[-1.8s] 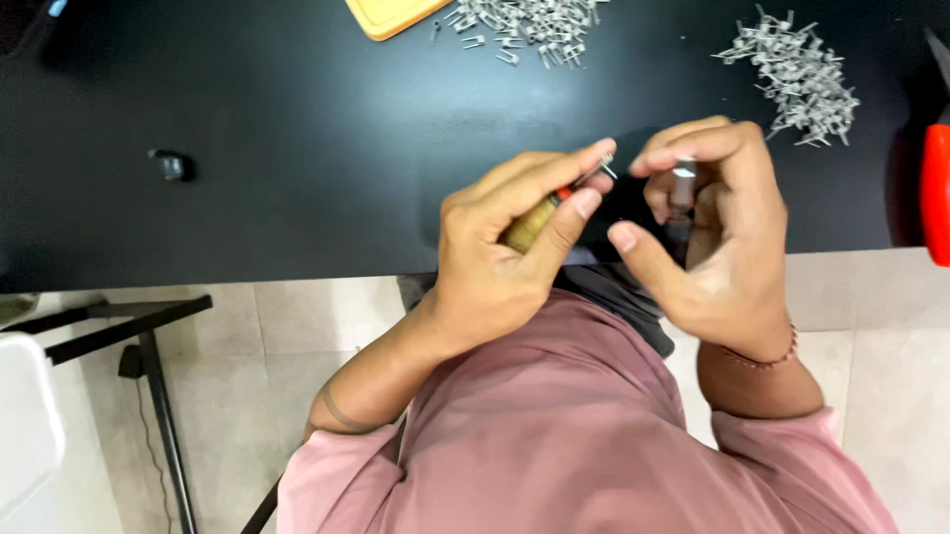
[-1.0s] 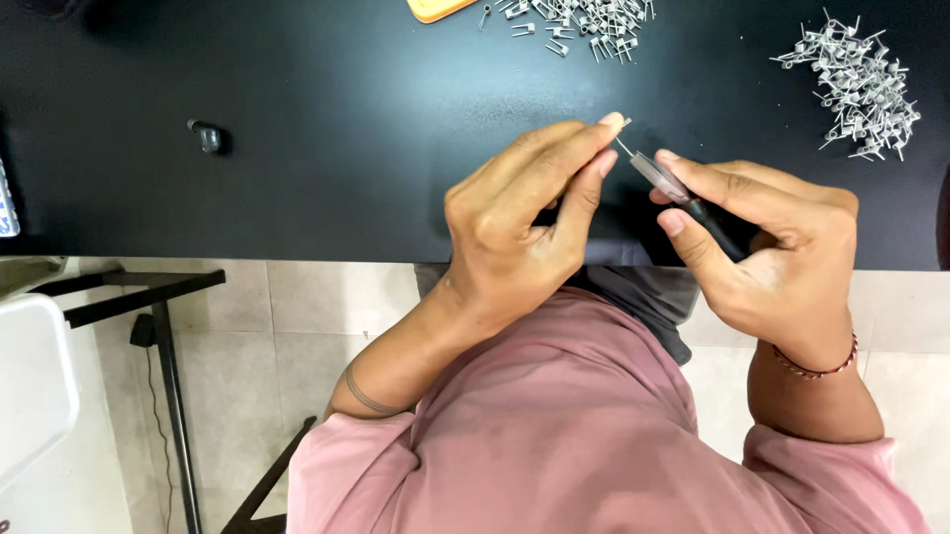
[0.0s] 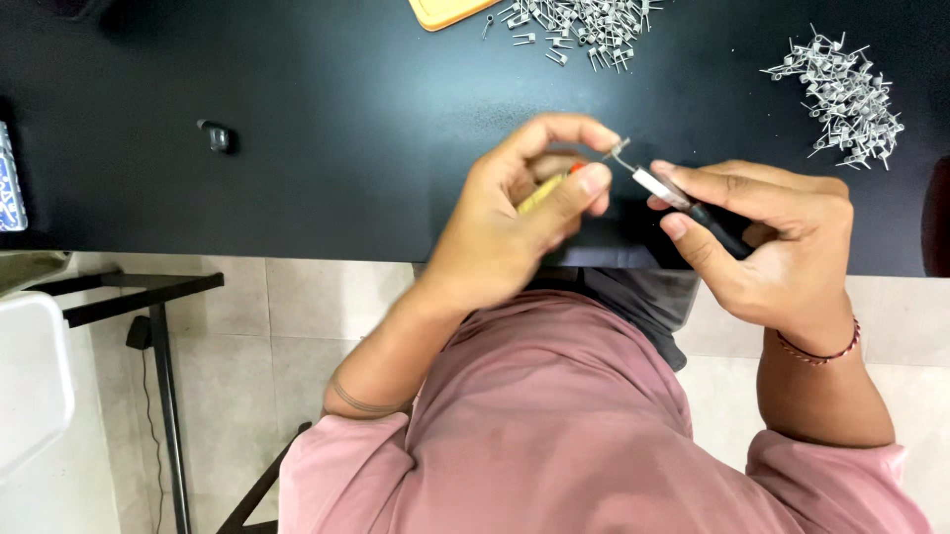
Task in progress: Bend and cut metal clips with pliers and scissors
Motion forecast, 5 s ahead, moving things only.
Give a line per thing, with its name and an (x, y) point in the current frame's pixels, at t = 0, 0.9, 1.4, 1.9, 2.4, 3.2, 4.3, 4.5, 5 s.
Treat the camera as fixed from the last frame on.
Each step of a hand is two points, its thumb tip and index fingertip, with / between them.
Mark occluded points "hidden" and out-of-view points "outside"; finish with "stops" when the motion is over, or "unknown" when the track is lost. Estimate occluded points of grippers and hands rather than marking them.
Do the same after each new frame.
black-handled pliers: (698, 212) (705, 199) (703, 214) (698, 214) (693, 220) (727, 269) (738, 262) (729, 253) (707, 250)
yellow-handled rod tool with orange collar: (555, 184) (573, 216) (583, 234) (558, 213) (568, 205) hidden (582, 291) (575, 272) (560, 230)
small metal spring clip: (619, 153) (642, 143) (634, 175) (631, 177) (626, 173) (641, 231) (650, 250) (628, 204) (633, 218)
left hand: (601, 176)/(609, 149) (621, 158)/(632, 140) (598, 192)/(626, 178) (612, 179)/(643, 166) (608, 174)/(620, 160) (629, 232)/(627, 218) (626, 247)/(630, 242) (613, 214)/(614, 200) (626, 215)/(630, 204)
right hand: (660, 210)/(661, 169) (669, 196)/(671, 158) (663, 211)/(659, 175) (659, 213)/(659, 180) (652, 220)/(654, 180) (686, 246)/(716, 206) (689, 266)/(695, 213) (677, 249)/(695, 203) (654, 246)/(675, 201)

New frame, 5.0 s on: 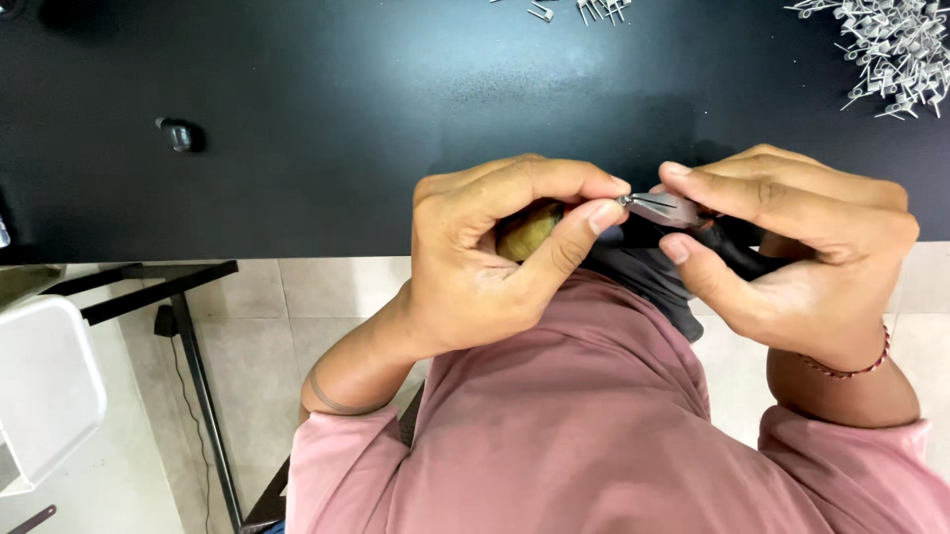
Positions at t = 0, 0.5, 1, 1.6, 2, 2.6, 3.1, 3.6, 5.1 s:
black-handled pliers: (712, 230) (715, 202) (707, 160) (693, 253) (677, 246) (675, 257) (661, 252) (669, 252) outside
yellow-handled rod tool with orange collar: (537, 224) (522, 223) (530, 214) (505, 207) (518, 207) (513, 202) (522, 204) (534, 206) (538, 182)
small metal spring clip: (625, 200) (615, 182) (637, 181) (599, 202) (616, 200) (607, 194) (613, 191) (630, 204) hidden
left hand: (612, 203)/(616, 189) (598, 184)/(611, 180) (616, 197)/(621, 154) (576, 192)/(584, 187) (597, 192)/(608, 187) (587, 184)/(594, 179) (589, 187)/(597, 182) (610, 197)/(624, 197) (593, 183)/(603, 149)
right hand: (653, 227)/(675, 175) (679, 211)/(675, 154) (646, 181)/(678, 152) (667, 235)/(691, 192) (669, 202)/(677, 193) (659, 225)/(685, 207) (650, 221)/(668, 206) (662, 225)/(685, 208) (919, 125)/(916, 126)

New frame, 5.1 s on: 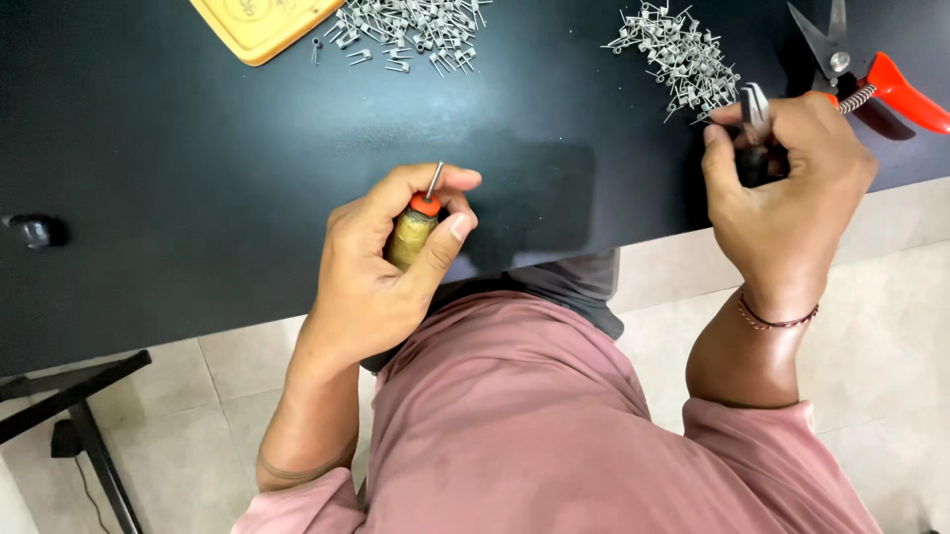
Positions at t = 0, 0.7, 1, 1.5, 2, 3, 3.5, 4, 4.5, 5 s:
black-handled pliers: (757, 145) (695, 181) (646, 195) (565, 211) (566, 214) (567, 205) (571, 201) (573, 198) (572, 206) (564, 213)
yellow-handled rod tool with orange collar: (417, 223) (485, 265) (485, 252) (414, 221) (417, 231) (419, 199) (438, 193) (418, 198) (420, 234) (410, 240)
small metal spring clip: hidden (618, 182) (559, 190) (470, 167) (485, 172) (480, 153) (489, 153) (498, 156) (492, 173) (488, 186)
left hand: (467, 215)/(469, 184) (527, 236)/(544, 192) (524, 238)/(535, 189) (461, 193)/(466, 158) (465, 203)/(469, 164) (456, 182)/(465, 143) (467, 181)/(469, 152) (453, 170)/(469, 159) (454, 204)/(475, 165) (462, 203)/(486, 181)
right hand: (723, 127)/(720, 129) (614, 184)/(635, 171) (565, 182)/(578, 177) (541, 221)/(532, 169) (528, 215)/(531, 170) (536, 207)/(531, 170) (539, 203)/(532, 163) (540, 200)/(535, 163) (538, 205)/(532, 171) (530, 213)/(526, 180)

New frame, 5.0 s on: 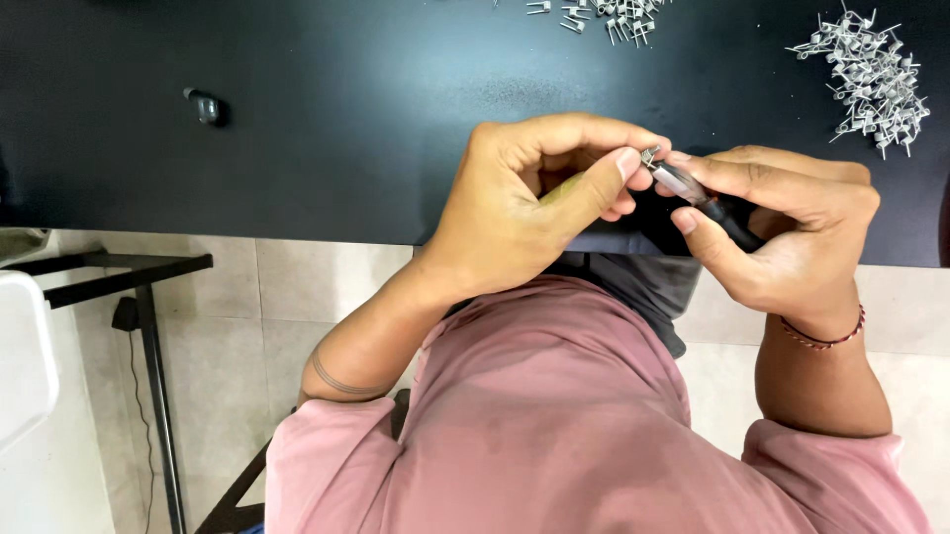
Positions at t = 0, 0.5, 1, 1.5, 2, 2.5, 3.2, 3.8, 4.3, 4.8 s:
black-handled pliers: (710, 206) (703, 212) (745, 259) (745, 254) (757, 251) (767, 249) (722, 235) (724, 183) (744, 198) (704, 256)
yellow-handled rod tool with orange collar: (566, 190) (575, 188) (587, 201) (599, 215) (613, 230) (598, 267) (580, 218) (575, 208) (589, 203) (581, 196)
small metal spring clip: (649, 157) (644, 152) (667, 202) (666, 211) (665, 226) (669, 221) (652, 202) (667, 177) (689, 215) (657, 210)
left hand: (637, 163)/(662, 149) (623, 146)/(639, 133) (638, 204)/(649, 185) (652, 211)/(655, 196) (663, 233)/(653, 218) (645, 221)/(649, 188) (650, 197)/(655, 190) (654, 177)/(657, 180) (677, 211)/(695, 195) (650, 195)/(657, 187)
right hand: (670, 198)/(679, 163) (665, 212)/(679, 171) (707, 235)/(739, 198) (704, 226)/(735, 196) (705, 231)/(738, 199) (712, 250)/(728, 198) (668, 232)/(689, 185) (677, 194)/(695, 166) (696, 221)/(710, 188) (676, 226)/(717, 208)

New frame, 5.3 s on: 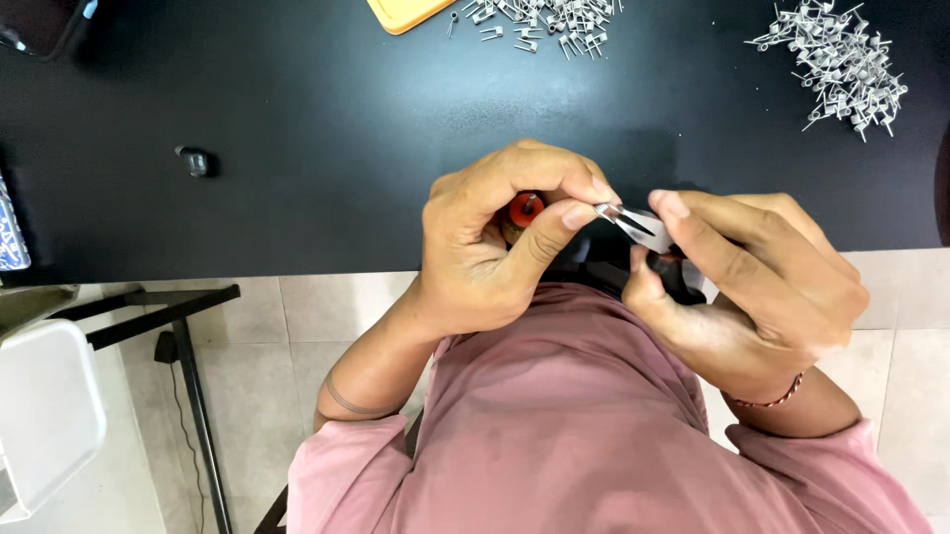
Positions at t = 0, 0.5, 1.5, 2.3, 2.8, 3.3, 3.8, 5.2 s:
black-handled pliers: (668, 255) (658, 260) (709, 243) (923, 159) (930, 169) (755, 206) (666, 208) (678, 207)
yellow-handled rod tool with orange collar: (524, 211) (529, 215) (512, 189) (513, 159) (585, 190) (608, 224) (522, 194) (533, 216)
small metal spring clip: (607, 211) (609, 213) (605, 163) hidden hidden hidden hidden hidden
small metal spring clip: hidden hidden hidden hidden (852, 132) (677, 179) (581, 145) (596, 153)
left hand: (588, 204)/(595, 195) (591, 206)/(594, 202) (585, 162)/(594, 150) (560, 155)/(548, 92) (599, 194)/(638, 135) (650, 221)/(668, 165) (570, 172)/(578, 137) (556, 171)/(595, 151)
right hand: (661, 221)/(667, 204) (645, 228)/(657, 217) (690, 222)/(735, 189) (885, 146)/(878, 142) (874, 132)/(889, 184) (665, 180)/(693, 177) (625, 203)/(637, 144) (638, 208)/(638, 166)

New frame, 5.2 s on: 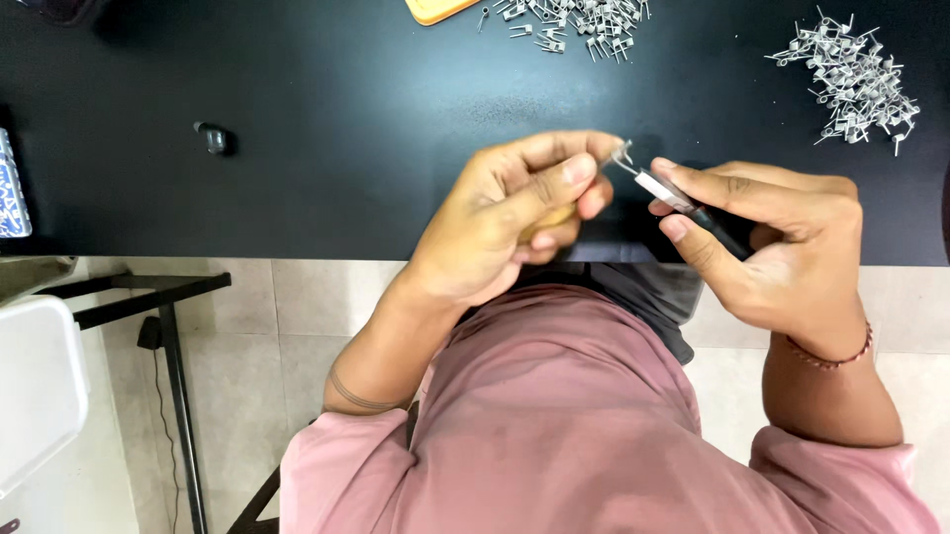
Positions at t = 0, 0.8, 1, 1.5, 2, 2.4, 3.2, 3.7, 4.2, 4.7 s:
black-handled pliers: (698, 214) (703, 209) (708, 205) (708, 215) (698, 220) (694, 228) (729, 264) (738, 255) (738, 266) (720, 258)
yellow-handled rod tool with orange collar: (557, 214) (567, 194) (568, 176) (573, 212) hidden hidden hidden (592, 239) (581, 303) (559, 226)
small metal spring clip: (622, 156) (635, 156) (647, 148) (642, 171) (633, 179) (631, 175) (650, 224) (644, 227) (650, 260) (625, 221)
left hand: (585, 170)/(621, 153) (622, 185)/(615, 144) (607, 157)/(634, 144) (611, 186)/(632, 161) (618, 181)/(643, 169) (612, 170)/(621, 158) (638, 227)/(639, 209) (634, 231)/(628, 226) (629, 257)/(634, 259) (615, 221)/(619, 209)
right hand: (658, 213)/(661, 171) (662, 207)/(665, 162) (668, 198)/(670, 156) (669, 206)/(666, 170) (659, 213)/(655, 177) (655, 228)/(660, 184) (690, 236)/(716, 207) (685, 229)/(710, 203) (688, 259)/(693, 222) (669, 239)/(685, 210)

